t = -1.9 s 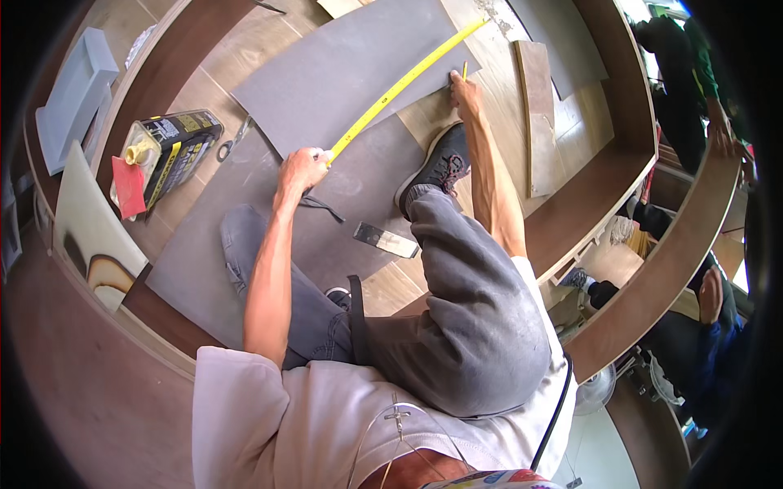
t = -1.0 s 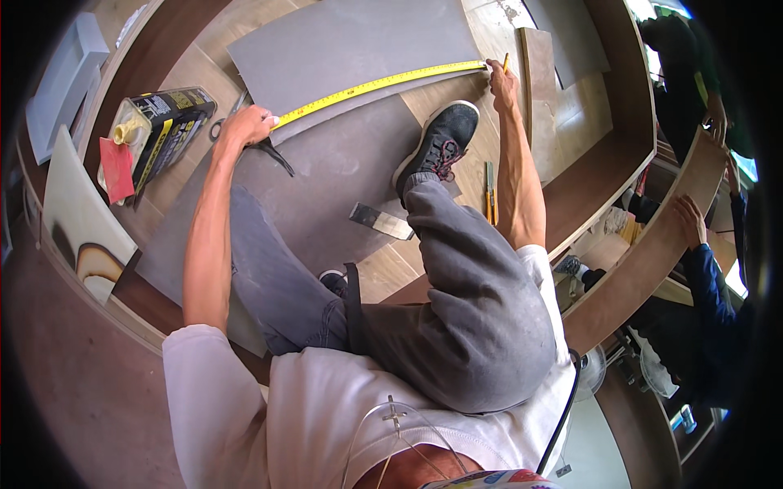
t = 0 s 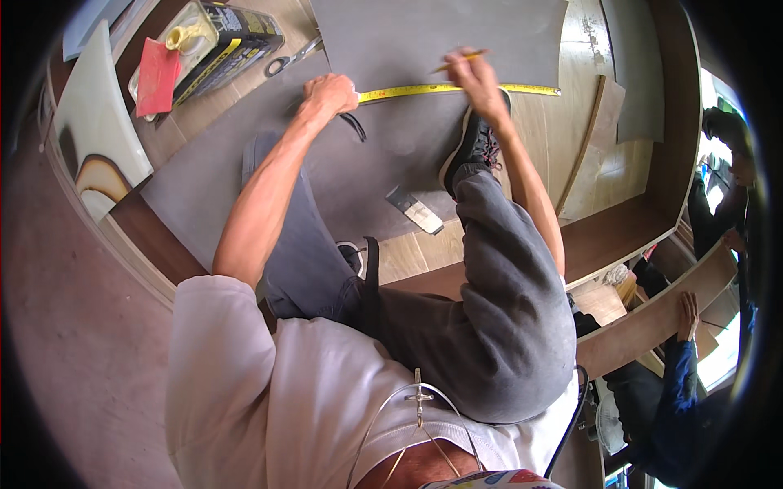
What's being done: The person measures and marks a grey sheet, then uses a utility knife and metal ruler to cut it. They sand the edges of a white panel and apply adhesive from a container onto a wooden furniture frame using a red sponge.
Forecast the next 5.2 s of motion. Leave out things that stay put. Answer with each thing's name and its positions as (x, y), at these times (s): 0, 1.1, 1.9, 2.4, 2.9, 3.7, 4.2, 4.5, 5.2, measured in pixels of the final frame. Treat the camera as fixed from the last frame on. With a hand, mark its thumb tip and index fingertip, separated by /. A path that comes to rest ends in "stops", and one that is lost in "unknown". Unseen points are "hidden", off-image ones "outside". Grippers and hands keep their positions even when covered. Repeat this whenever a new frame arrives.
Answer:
yellow tape measure: (355, 98) (357, 96) (352, 138) (349, 166) stops
yellow pencil: (462, 60) (399, 69) hidden hidden hidden hidden hidden hidden hidden
small grey laminate sheet: (438, 37) (438, 37) (438, 37) (444, 38) (405, 59) (463, 39) (436, 67) (425, 78) (373, 81)
wooden plank: (592, 147) (592, 147) (592, 147) (592, 147) (592, 147) (592, 147) (608, 156) (620, 189) (646, 248)
left hand: (350, 97)/(344, 94) (344, 95)/(344, 92) (383, 142)/(362, 117) outside (396, 3)/outside (485, 119)/(472, 100) (488, 124)/(472, 128) (474, 129)/(454, 130) (378, 168)/(371, 145)
right hand: (453, 57)/(448, 65) (395, 65)/(397, 70) unknown

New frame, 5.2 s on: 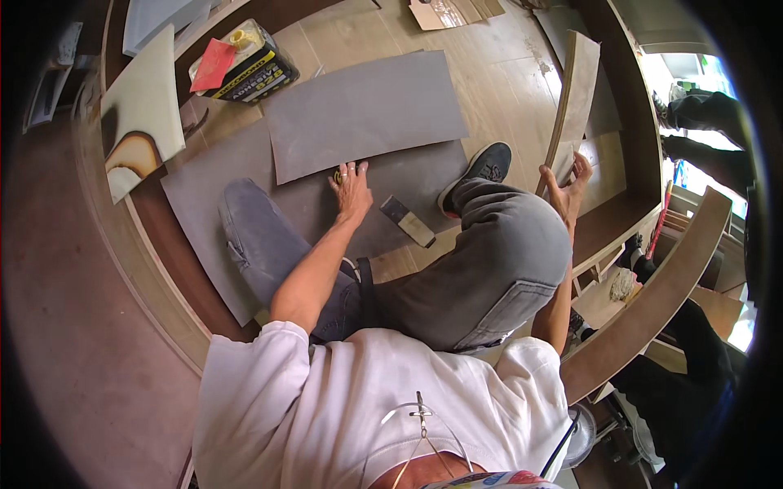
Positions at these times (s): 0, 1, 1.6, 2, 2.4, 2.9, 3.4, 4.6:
small grey laminate sheet: (365, 112) (369, 129) (397, 116) stops
wooden plank: (573, 116) (437, 95) (382, 127) (384, 131) (387, 131) (386, 127) (395, 123) (393, 126)
flat metal blade with taped handle: (407, 221) (407, 221) (407, 221) (407, 221) (408, 234) (443, 212) (449, 197) (446, 200)
left hand: (369, 188)/(364, 166) (337, 87)/(341, 78) (375, 96)/(325, 87) (391, 106)/(338, 88) stops
right hand: (544, 167)/(577, 154) (407, 121)/(434, 97) (470, 146)/(468, 143) (444, 247)/(445, 247) (424, 244)/(425, 242) (426, 224)/(430, 220) (424, 204)/(430, 201) (421, 205)/(426, 205)

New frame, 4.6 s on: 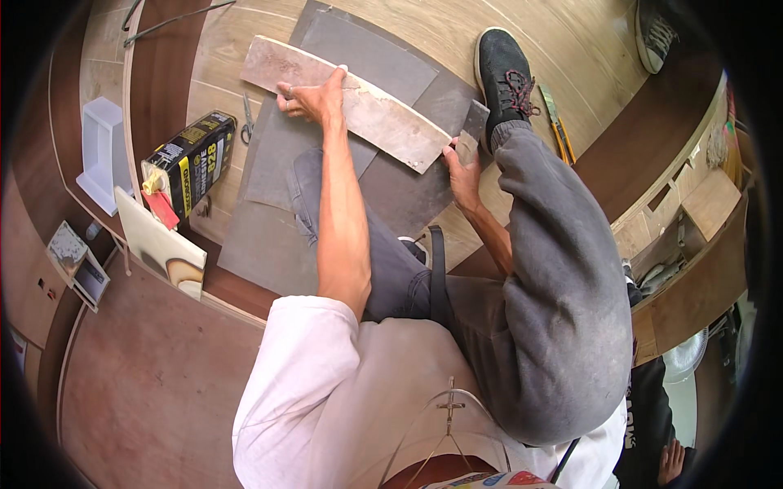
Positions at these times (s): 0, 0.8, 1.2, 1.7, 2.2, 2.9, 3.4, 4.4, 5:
wooden plank: (350, 101) (349, 101) (349, 100) (350, 92) (355, 83) (342, 87) (337, 92) (348, 96) (341, 91)
flat metal blade with taped handle: (470, 134) (470, 133) (472, 134) (496, 209) (440, 141) (328, 39) (306, 45) (425, 100) (329, 44)
left hand: (343, 70)/(280, 90) (348, 72)/(281, 88) (356, 93)/(284, 83) (368, 96)/(306, 64) (377, 85)/(312, 52) (377, 97)/(312, 65) (378, 98)/(315, 67) (370, 90)/(312, 62) (370, 97)/(314, 65)
right hand: (447, 148)/(454, 142) (449, 147)/(457, 138) (454, 145)/(457, 137) (508, 211)/(511, 205) (581, 187)/(586, 177) (344, 44)/(352, 36) (328, 44)/(332, 38) (438, 108)/(441, 100) (347, 48)/(352, 38)

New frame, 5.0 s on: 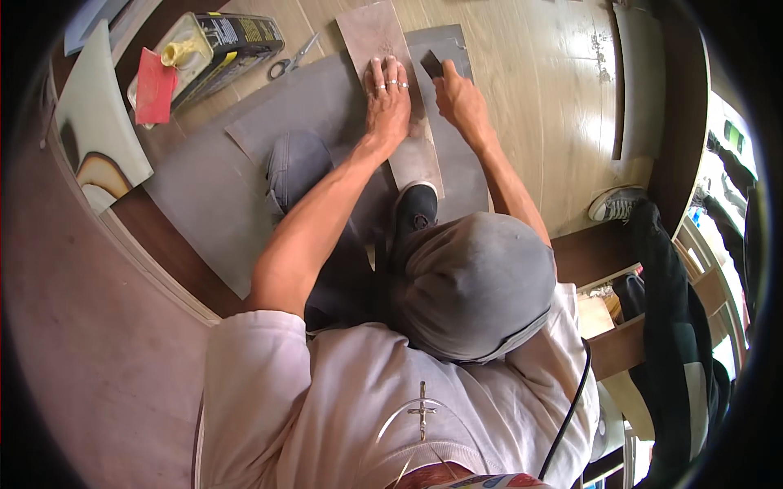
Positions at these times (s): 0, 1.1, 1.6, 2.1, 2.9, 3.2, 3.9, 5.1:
small grey laminate sheet: (340, 110) (340, 110) (340, 110) (340, 110) (340, 110) (340, 110) (340, 110) (383, 123)
wooden plank: (395, 101) (399, 108) (397, 109) (399, 106) (403, 100) (408, 98) (438, 104) (554, 137)
flat metal blade with taped handle: (433, 67) (430, 95) (446, 156) (474, 121) hidden hidden (486, 211) (486, 211)
yellow utility knife: (523, 235) (523, 235) (523, 235) (523, 235) (523, 235) (523, 235) (523, 235) (495, 252)
left hand: (409, 123)/(397, 65) (405, 115)/(396, 63) (410, 125)/(396, 63) (419, 134)/(406, 74) (419, 125)/(409, 79) (425, 111)/(416, 70) (363, 74)/(352, 47) (408, 59)/(402, 46)
right hand: (437, 81)/(447, 77) (442, 109)/(443, 104) (447, 167)/(453, 157) (467, 130)/(481, 114) (450, 117)/(460, 122) (475, 109)/(483, 110) (426, 161)/(465, 133) (491, 255)/(480, 253)

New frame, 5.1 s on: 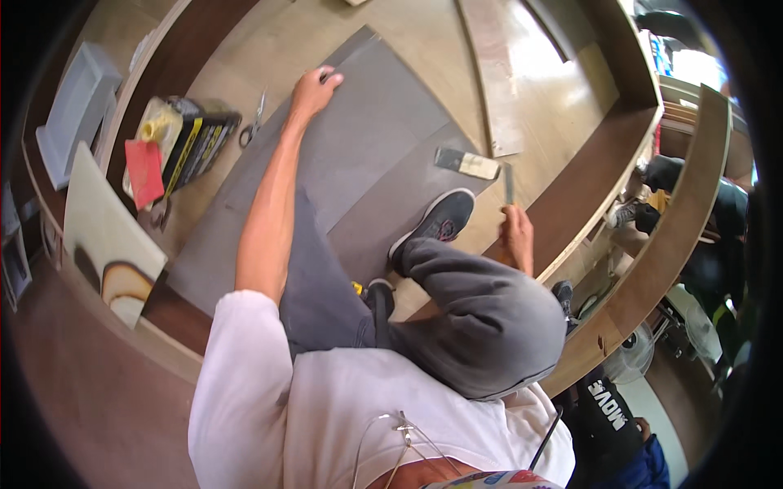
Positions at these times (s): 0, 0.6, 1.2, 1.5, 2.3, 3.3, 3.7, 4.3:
small grey laminate sheet: (349, 141) (332, 148) (330, 148) (330, 145) (329, 113) stops
flat metal blade with taped handle: (467, 163) (467, 163) (467, 163) (467, 163) (467, 163) (462, 167) (464, 157) (436, 82)
yellow utility knife: (509, 196) (373, 98) (376, 92) (378, 91) (376, 85) (384, 81) (392, 83) (399, 72)
left hand: (339, 78)/(330, 73) (340, 80)/(330, 74) (341, 81)/(331, 78) (341, 81)/(330, 78) (339, 83)/(335, 78) (369, 95)/(394, 104) (375, 98)/(401, 111) (377, 89)/(398, 104)
right hand: (511, 206)/(501, 212) (377, 98)/(370, 104) (386, 100)/(376, 101) (388, 93)/(383, 115) (387, 89)/(374, 96) (473, 185)/(483, 164) (469, 173)/(477, 168) (448, 112)/(455, 101)

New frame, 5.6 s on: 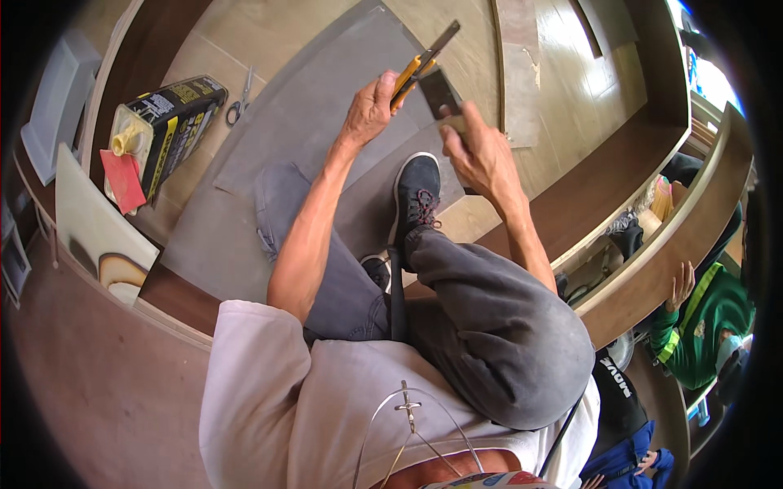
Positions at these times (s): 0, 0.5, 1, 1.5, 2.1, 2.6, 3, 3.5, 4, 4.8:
small grey laminate sheet: (324, 116) (324, 116) (324, 116) (324, 116) (330, 131) (323, 139) (317, 144) (319, 146) (322, 145) (371, 153)
flat metal blade with taped handle: (443, 100) (451, 97) (461, 133) (465, 140) (469, 148) stops
yellow utility knife: (418, 68) (417, 69) (408, 76) (392, 54) (401, 23) (372, 66) (373, 67) (368, 62) (417, 37) (416, 23)
left hand: (389, 74)/(407, 93) (387, 77)/(404, 96) (390, 84)/(417, 104) (338, 52)/(323, 39) (336, 60)/(336, 57) (338, 57)/(333, 49) (340, 57)/(332, 48) (340, 55)/(331, 45) (342, 55)/(338, 51) (333, 68)/(328, 64)
right hand: (453, 127)/(456, 112) (447, 127)/(454, 118) (462, 128)/(473, 113) (394, 74)/(399, 73) (394, 43)/(405, 32) (384, 84)/(386, 67) (383, 85)/(386, 67) (379, 83)/(380, 64) (399, 57)/(417, 44) (404, 45)/(412, 47)

